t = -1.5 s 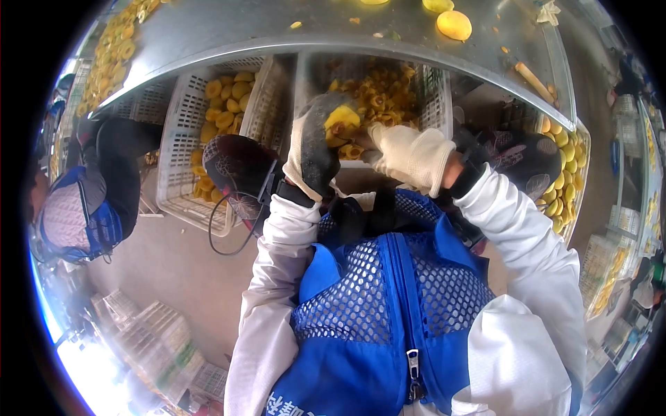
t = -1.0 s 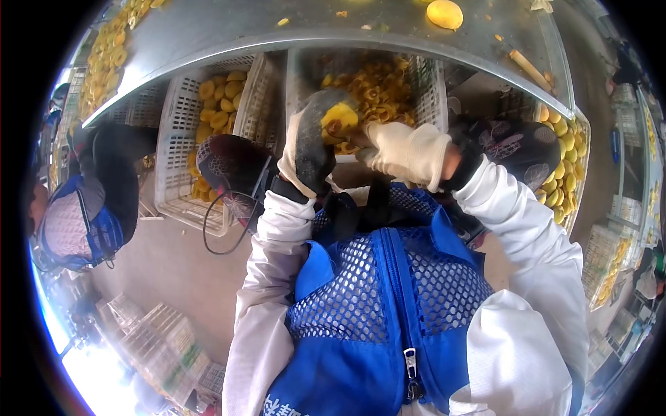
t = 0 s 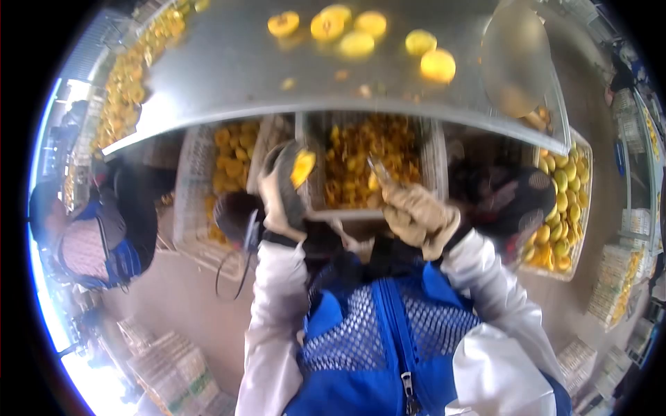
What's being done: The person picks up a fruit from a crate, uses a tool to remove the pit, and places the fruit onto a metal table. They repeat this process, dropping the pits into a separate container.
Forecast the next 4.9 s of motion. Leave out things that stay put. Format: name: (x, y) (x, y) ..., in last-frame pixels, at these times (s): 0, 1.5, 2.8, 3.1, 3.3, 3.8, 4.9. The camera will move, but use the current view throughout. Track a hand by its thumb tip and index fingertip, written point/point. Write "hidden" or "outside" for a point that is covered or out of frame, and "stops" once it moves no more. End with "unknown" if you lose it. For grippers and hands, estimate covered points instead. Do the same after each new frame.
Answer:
metal pitting knife: (380, 173) (392, 162) (400, 160) (391, 163) (383, 163) (378, 163) (362, 191)
yellow peach half: (327, 26) (356, 143) (363, 168) (357, 170) (357, 172) (342, 168) (344, 180)
left hand: (298, 162)/(294, 142) (360, 164)/(346, 129) (375, 182)/(373, 152) (369, 186)/(360, 156) (365, 188)/(358, 166) (348, 163)/(338, 146) (359, 185)/(346, 156)
right hand: (386, 193)/(379, 210) (388, 180)/(382, 183) (391, 183)/(385, 179) (388, 188)/(382, 187) (385, 190)/(377, 187) (399, 177)/(378, 178) (362, 206)/(371, 200)

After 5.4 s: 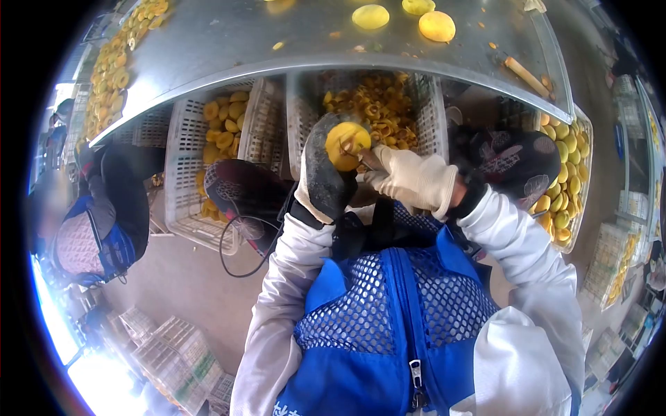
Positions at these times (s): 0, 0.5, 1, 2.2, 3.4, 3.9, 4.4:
metal pitting knife: (366, 157) (369, 159) (370, 159) (374, 172) (398, 121) (428, 109) (397, 118)
yellow peach half: (348, 145) (348, 148) (353, 148) (358, 159) hidden hidden hidden
pale yellow peach half: (370, 17) (370, 17) (370, 17) (370, 17) (370, 17) (381, 17) (334, 105)
left hand: (361, 158)/(343, 119) (360, 158)/(352, 121) (360, 155)/(359, 125) (359, 167)/(360, 132) (204, 128)/(202, 120) (393, 23)/(392, 8) (370, 112)/(345, 80)
right hand: (368, 171)/(366, 154) (363, 180)/(373, 171) (378, 182)/(377, 176) (380, 191)/(383, 188) (409, 139)/(392, 153) (426, 129)/(417, 138) (396, 132)/(392, 143)

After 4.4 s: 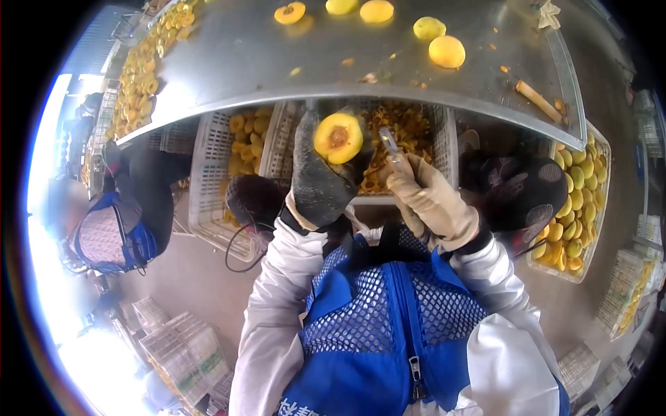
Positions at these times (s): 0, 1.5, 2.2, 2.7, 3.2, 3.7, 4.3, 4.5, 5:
metal pitting knife: (394, 153) (365, 193) (392, 159) (396, 145) (406, 132) (356, 170) (361, 181) (365, 185) (374, 192)
pale yellow peach half: (338, 138) (360, 164) hidden hidden hidden hidden hidden hidden hidden
orange-yellow peach half: (289, 12) (289, 12) (289, 12) (303, 19) (335, 127) (332, 166) (339, 171) (342, 176) (357, 172)
left hand: (368, 148)/(346, 116) (356, 167)/(363, 134) (237, 64)/(237, 58) (308, 17)/(294, 7) (334, 121)/(333, 105) (340, 164)/(333, 133) (340, 168)/(344, 149) (349, 183)/(352, 154) (357, 187)/(361, 148)
right hand: (391, 167)/(390, 175) (389, 195)/(370, 209) (389, 178)/(386, 186) (391, 158)/(393, 175) (399, 145)/(398, 155) (356, 188)/(367, 169) (369, 201)/(372, 183) (372, 205)/(373, 184) (366, 212)/(376, 206)

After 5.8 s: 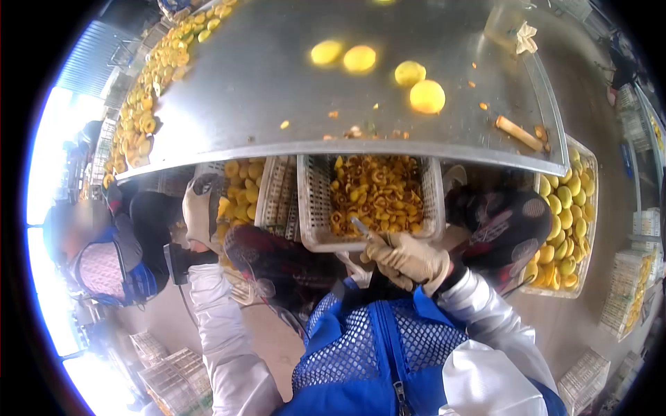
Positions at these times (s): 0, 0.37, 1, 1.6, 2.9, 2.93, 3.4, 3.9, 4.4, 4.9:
metal pitting knife: (367, 233) (387, 208) (381, 211) (343, 224) (360, 242) (360, 242) (355, 235) (375, 224) (396, 213) (400, 194)
yellow peach half: (327, 52) (329, 53) (303, 135) (328, 213) (348, 225) (349, 224) (334, 201) hidden hidden hidden
golden peach half: (359, 58) (359, 58) (359, 58) (359, 58) (359, 58) (359, 58) (359, 58) (359, 58) (368, 57) (324, 163)
left hand: (217, 175)/(216, 167) (329, 55)/(326, 38) (319, 138)/(316, 111) (341, 224)/(328, 197) (352, 236)/(355, 208) (353, 236)/(356, 208) (336, 207)/(329, 185) (211, 168)/(208, 159) (377, 60)/(372, 44) (320, 149)/(342, 140)
right hand: (367, 249)/(366, 257) (384, 220)/(384, 234) (380, 229)/(379, 238) (344, 239)/(355, 218) (357, 263)/(375, 255) (358, 263)/(375, 258) (376, 241)/(356, 250) (378, 246)/(381, 252) (395, 224)/(394, 232) (397, 217)/(395, 218)

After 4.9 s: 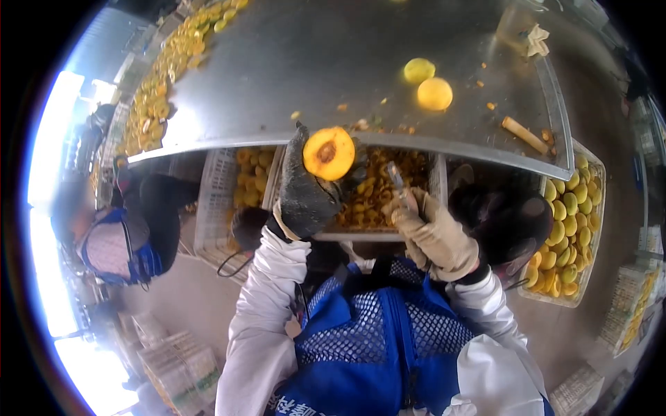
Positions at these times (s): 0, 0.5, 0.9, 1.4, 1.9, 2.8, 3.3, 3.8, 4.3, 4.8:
metal pitting knife: (400, 185) (355, 206) (356, 215) (364, 229) (367, 211) (427, 193) (400, 170) (375, 173) (361, 196) (362, 208)
golden peach half: (329, 153) (338, 196) (341, 200) (352, 213) (325, 196) hidden hidden hidden hidden hidden
large golden peach half: (434, 94) (434, 94) (434, 94) (434, 94) (434, 94) (431, 91) (350, 192) (347, 178) (339, 191) (343, 198)
left hand: (324, 138)/(346, 132) (359, 208)/(350, 183) (364, 215)/(352, 184) (361, 227)/(360, 192) (323, 199)/(319, 173) (440, 99)/(432, 81) (363, 216)/(343, 151) (350, 191)/(342, 170) (350, 194)/(347, 175) (351, 200)/(349, 182)
right hand: (394, 207)/(394, 209) (349, 222)/(366, 221) (349, 232)/(366, 225) (360, 243)/(362, 241) (376, 219)/(359, 234) (419, 212)/(421, 226) (385, 193)/(387, 181) (362, 188)/(364, 188) (356, 215)/(370, 206) (355, 225)/(369, 213)

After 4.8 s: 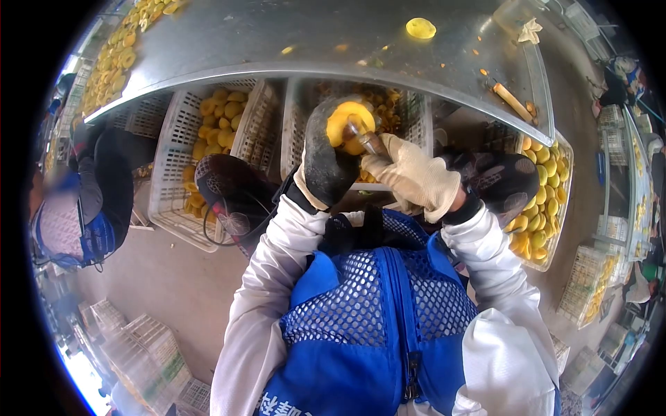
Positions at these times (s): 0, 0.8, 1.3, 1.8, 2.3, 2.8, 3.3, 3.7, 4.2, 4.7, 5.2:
metal pitting knife: (368, 140) (371, 167) (368, 164) (386, 144) (406, 128) (423, 123) (372, 120) (358, 133) (362, 146) (364, 150) (366, 158)
large golden peach half: (351, 126) (360, 146) (365, 134) (328, 116) hidden hidden hidden hidden hidden hidden hidden
greenish-yellow peach half: (420, 28) (420, 28) (420, 28) (420, 28) (420, 28) (402, 37) (339, 104) (336, 119) (345, 130) (351, 132) (362, 136)
left hand: (363, 127)/(362, 108) (361, 156)/(373, 129) (368, 135)/(372, 115) (337, 131)/(315, 97) (389, 18)/(383, 7) (420, 25)/(414, 30) (350, 113)/(342, 80) (361, 131)/(352, 94) (358, 147)/(358, 105) (354, 146)/(360, 107) (377, 144)/(375, 117)
right hand: (363, 157)/(372, 149) (374, 184)/(377, 183) (391, 173)/(370, 175) (396, 152)/(374, 161) (402, 141)/(397, 150) (417, 132)/(408, 138) (375, 141)/(373, 145) (350, 153)/(361, 137) (357, 160)/(364, 152) (364, 174)/(365, 166) (380, 157)/(360, 169)

